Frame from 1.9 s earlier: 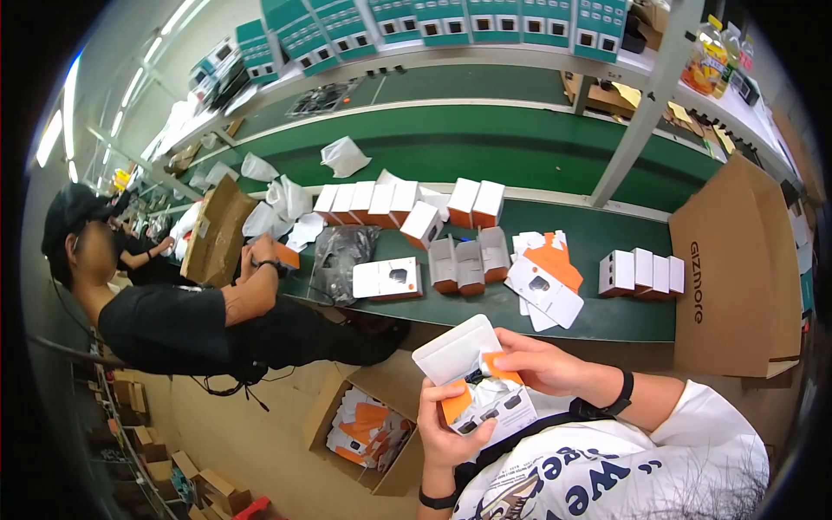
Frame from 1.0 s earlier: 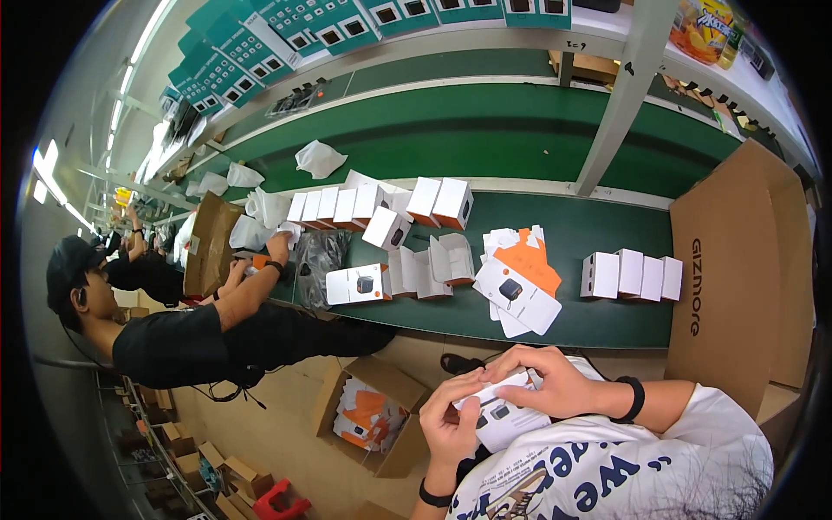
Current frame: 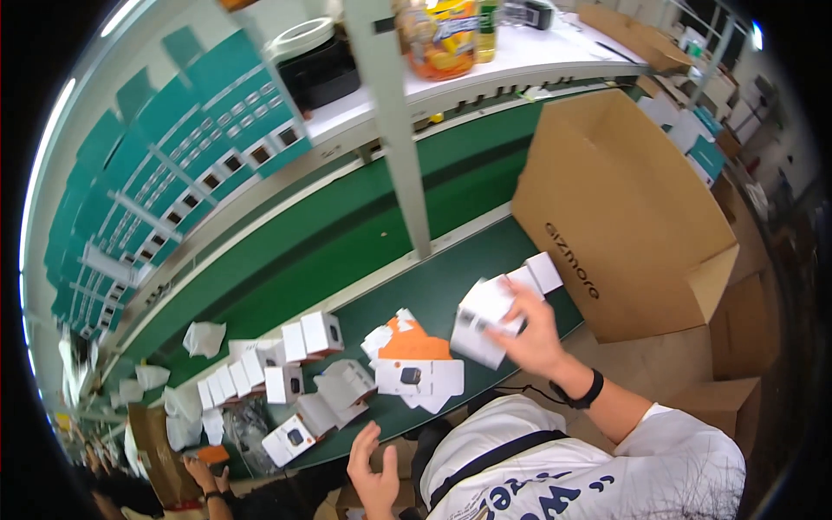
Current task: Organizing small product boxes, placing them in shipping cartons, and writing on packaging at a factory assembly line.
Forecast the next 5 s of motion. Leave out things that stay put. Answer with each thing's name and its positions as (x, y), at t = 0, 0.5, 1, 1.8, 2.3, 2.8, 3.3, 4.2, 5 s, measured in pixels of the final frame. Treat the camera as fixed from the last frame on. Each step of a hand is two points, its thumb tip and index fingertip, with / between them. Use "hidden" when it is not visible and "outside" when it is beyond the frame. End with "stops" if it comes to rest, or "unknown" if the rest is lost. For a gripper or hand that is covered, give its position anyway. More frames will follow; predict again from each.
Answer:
white and orange product box: (486, 321) (562, 250) (577, 267) (571, 287) hidden hidden hidden hidden hidden
row of three white and orange boxes: (534, 277) (534, 277) (534, 277) (552, 290) (520, 292) (520, 297) (520, 302) (671, 218) (580, 151)
left hand: (393, 448)/(376, 430) (477, 372)/(446, 341) (501, 336)/(478, 288) (496, 345)/(478, 281) (459, 344)/(448, 297) (441, 328)/(422, 306) (486, 342)/(480, 287) (659, 291)/(664, 166) (579, 167)/(564, 127)
right hand: (491, 330)/(511, 321) (556, 269)/(568, 276) (567, 286)/(580, 284) (550, 308)/(569, 279) (525, 327)/(514, 272) (497, 283)/(500, 274) (523, 322)/(518, 279) (681, 275)/(692, 204) (593, 179)/(584, 131)

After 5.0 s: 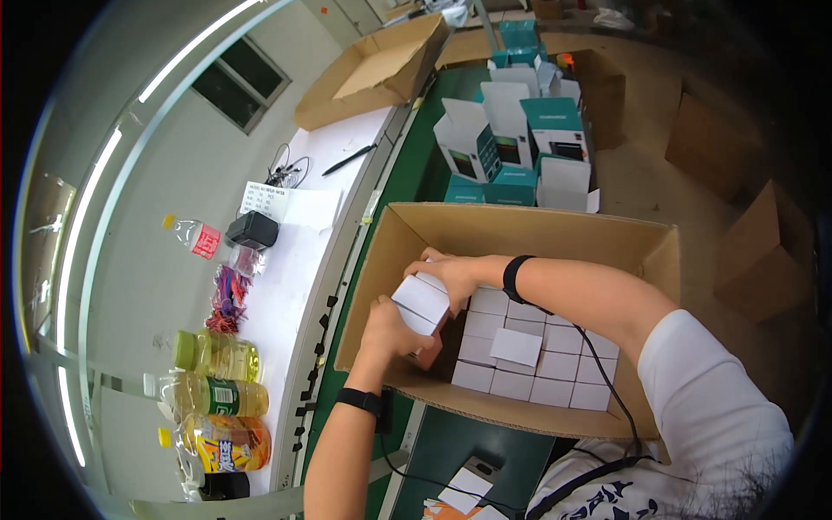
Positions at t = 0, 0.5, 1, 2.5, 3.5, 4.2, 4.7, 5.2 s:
row of three white and orange boxes: (422, 303) (435, 331) (438, 342) hidden hidden hidden hidden hidden
white and orange folding box: (461, 519) (461, 519) (461, 519) (461, 519) outside outside outside outside
left hand: (430, 341)/(388, 302) (439, 374)/(395, 339) (407, 372)/(389, 348) (504, 474)/(452, 466) outside outside outside outside
right hand: (458, 314)/(408, 276) (461, 340)/(415, 318) (457, 350)/(422, 331) (514, 514)/(500, 492) outside/(458, 511) outside outside outside

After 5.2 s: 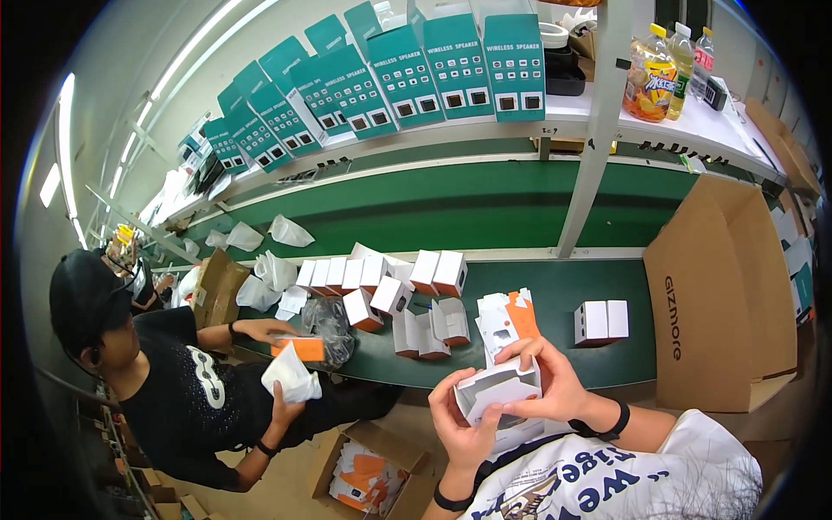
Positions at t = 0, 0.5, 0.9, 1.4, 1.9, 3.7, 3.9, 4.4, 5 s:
white and orange folding box: (498, 394) (505, 397) (498, 393) (497, 387) (496, 381) (594, 296) (511, 336) (376, 370) (378, 347)
left hand: (500, 402)/(461, 376) (499, 403)/(477, 403) (484, 394)/(469, 389) (482, 397)/(464, 397) (486, 389)/(463, 382) (525, 387)/(502, 347) (529, 372)/(478, 341) (389, 387)/(361, 387) (388, 387)/(369, 366)
right hand: (506, 412)/(524, 370) (504, 414)/(519, 353) (492, 423)/(501, 360) (491, 424)/(500, 364) (496, 417)/(498, 375) (591, 331)/(604, 294) (514, 387)/(517, 350) (473, 355)/(474, 317) (467, 303)/(475, 273)

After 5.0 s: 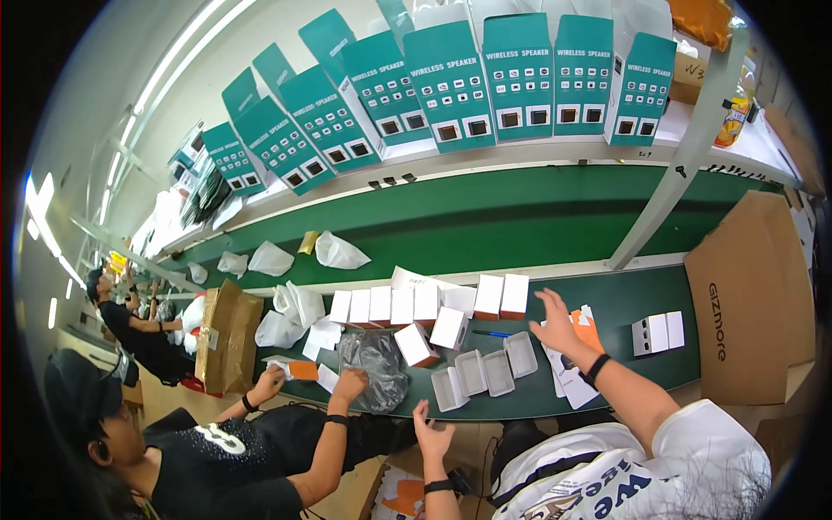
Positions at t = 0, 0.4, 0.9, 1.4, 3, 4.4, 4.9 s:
pair of white and orange boxes: (502, 296) (497, 295) (624, 268) (677, 277) stops
two white boxes with product pictures: (433, 337) (433, 337) (422, 330) (420, 339) (647, 282) stops
pair of white product boxes: (658, 333) (658, 333) (658, 333) (658, 333) (683, 321) (688, 315) (688, 315)
left hand: (451, 422)/(427, 402) (424, 376)/(407, 368) (448, 342)/(402, 327) (432, 353)/(405, 341) (655, 311)/(640, 282) (386, 337)/(367, 321) (368, 332)/(355, 291)
right hand: (532, 326)/(538, 293) (499, 321)/(491, 276) (618, 301)/(635, 243) (677, 303)/(677, 260) (665, 335)/(689, 304) (495, 323)/(499, 291) (421, 336)/(415, 288)

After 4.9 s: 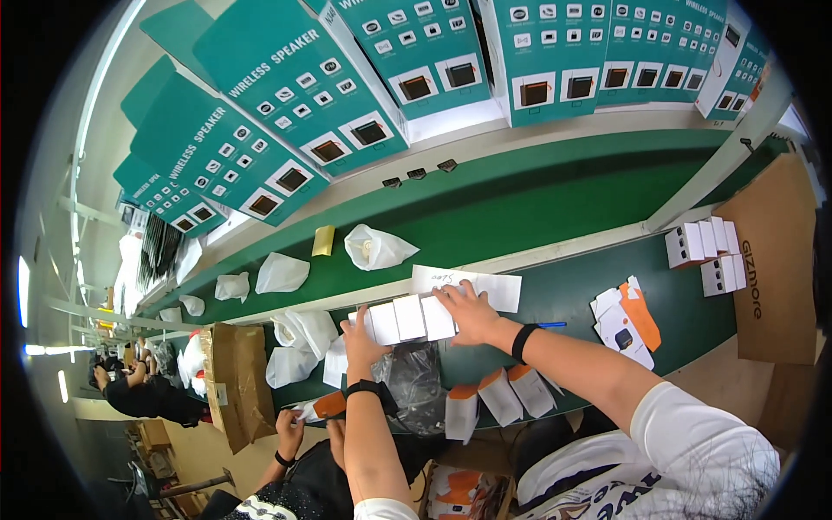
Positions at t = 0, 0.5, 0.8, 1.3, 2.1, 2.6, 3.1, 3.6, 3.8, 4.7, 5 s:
row of five white and orange boxes: (408, 318) (416, 323) (413, 321) (443, 332) (689, 308) (689, 318) (686, 320) (682, 316) (672, 316) (673, 316) (704, 315)
white paper sheet with handwriting: (468, 287) (476, 293) (494, 280) (521, 285) (713, 293) (705, 301) (704, 301) (767, 271) (791, 300) hidden hidden
left hand: (390, 350)/(364, 306) (394, 354)/(375, 312) (383, 352)/(357, 307) (402, 370)/(375, 315) (647, 329)/(657, 278) (661, 340)/(662, 288) (693, 359)/(715, 344) (697, 353)/(718, 329) (693, 348)/(715, 323) (644, 331)/(625, 294) (658, 341)/(646, 287)
right hand: (456, 345)/(437, 291) (467, 345)/(446, 298) (471, 340)/(446, 290) (503, 352)/(477, 294) (696, 341)/(705, 294) (717, 314)/(719, 297) (722, 320)/(722, 316) (776, 296)/(775, 295) (796, 263)/(792, 259) unknown

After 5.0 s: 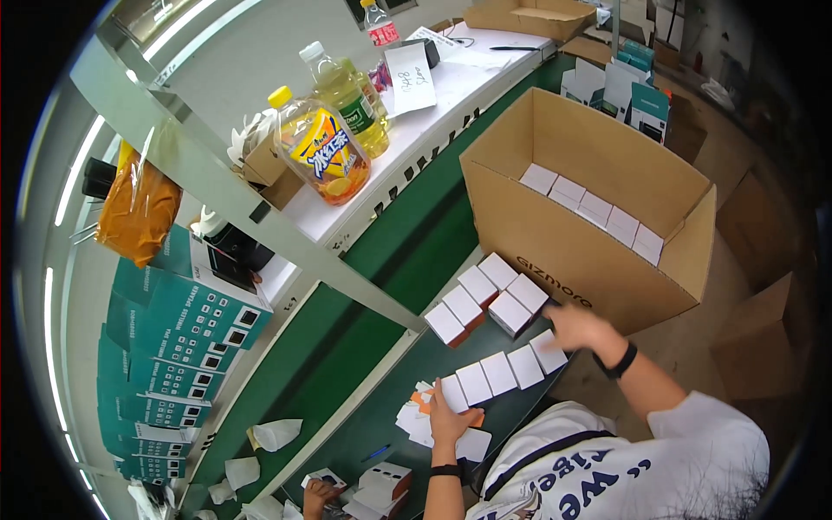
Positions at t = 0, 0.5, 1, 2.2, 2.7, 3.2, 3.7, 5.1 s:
row of five white and orange boxes: (499, 373) (520, 352) stops
white and orange folding box: (445, 426) (445, 426) (440, 427) outside outside outside outside (427, 451)
left hand: (481, 412)/(436, 382) (508, 398)/(464, 373) (465, 451)/(453, 447) outside outside outside outside (414, 513)/outside
right hand: (541, 352)/(545, 318) (552, 360)/(561, 314) (469, 441)/(458, 422) outside/(419, 501) outside outside outside (402, 454)/(413, 434)

